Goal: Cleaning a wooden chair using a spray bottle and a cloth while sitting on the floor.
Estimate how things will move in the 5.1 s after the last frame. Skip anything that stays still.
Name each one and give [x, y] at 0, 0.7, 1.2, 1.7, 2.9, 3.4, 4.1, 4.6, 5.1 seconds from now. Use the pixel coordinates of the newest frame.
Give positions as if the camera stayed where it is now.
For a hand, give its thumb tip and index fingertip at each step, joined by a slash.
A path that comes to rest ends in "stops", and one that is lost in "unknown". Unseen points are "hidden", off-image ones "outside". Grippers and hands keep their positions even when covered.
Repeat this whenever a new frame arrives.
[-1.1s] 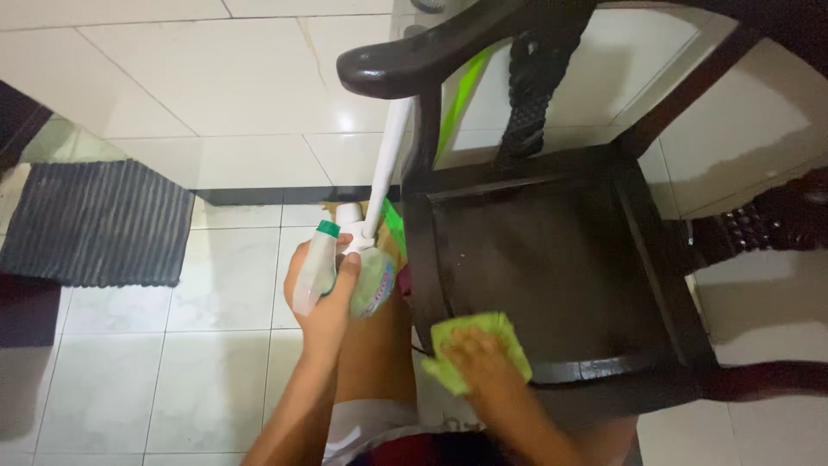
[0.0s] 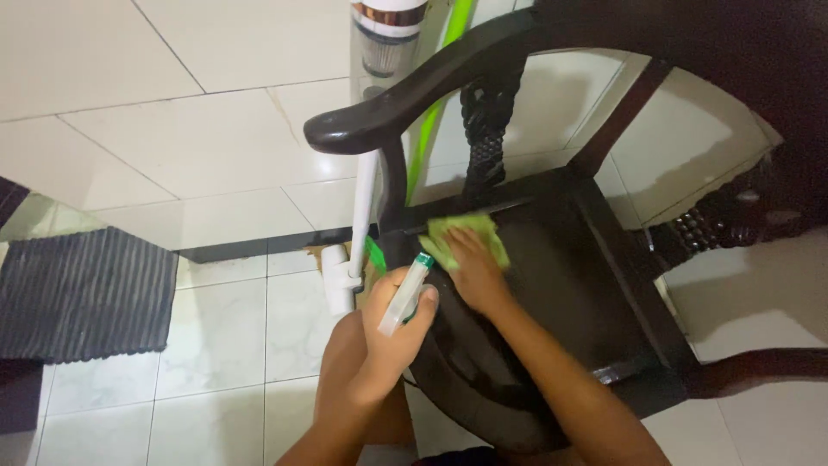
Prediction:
clear spray bottle with green nozzle: [408, 298] [407, 302] [412, 298] [443, 263] [503, 263] [497, 260] [493, 259] [497, 259] [499, 254]
light green cloth: [464, 241] [541, 257] [518, 197] [555, 180] [582, 205] [614, 364] [624, 359] [608, 395] [645, 374]
left hand: [432, 291]/[420, 275] [429, 296]/[412, 276] [436, 301]/[417, 265] [462, 278]/[439, 262] [512, 278]/[501, 262] [508, 273]/[499, 257] [506, 275]/[495, 260] [508, 275]/[504, 252] [509, 270]/[507, 247]
right hand: [451, 269]/[444, 235] [536, 280]/[526, 245] [517, 208]/[503, 187] [532, 187]/[543, 169] [566, 210]/[566, 187] [595, 381]/[589, 346] [602, 364]/[602, 330] [584, 417]/[587, 375] [622, 387]/[629, 358]

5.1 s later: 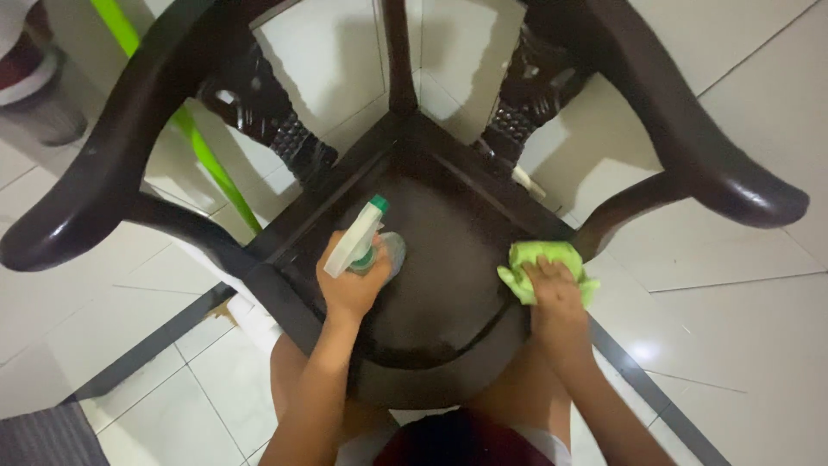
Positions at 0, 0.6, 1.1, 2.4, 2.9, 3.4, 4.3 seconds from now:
clear spray bottle with green nozzle: [365, 243] [364, 238] [368, 242] [268, 357] [285, 340] [304, 344] [306, 342]
light green cloth: [547, 272] [526, 286] [550, 281] [420, 290] [447, 320] [397, 278] [455, 156]
left hand: [383, 252]/[368, 232] [385, 247]/[368, 239] [389, 249]/[371, 239] [291, 348]/[262, 330] [310, 339]/[291, 321] [330, 347]/[313, 341] [332, 345]/[309, 340]
right hand: [535, 293]/[529, 266] [506, 306]/[503, 290] [543, 305]/[522, 284] [436, 313]/[407, 294] [467, 340]/[430, 318] [411, 300]/[376, 287] [464, 189]/[444, 162]

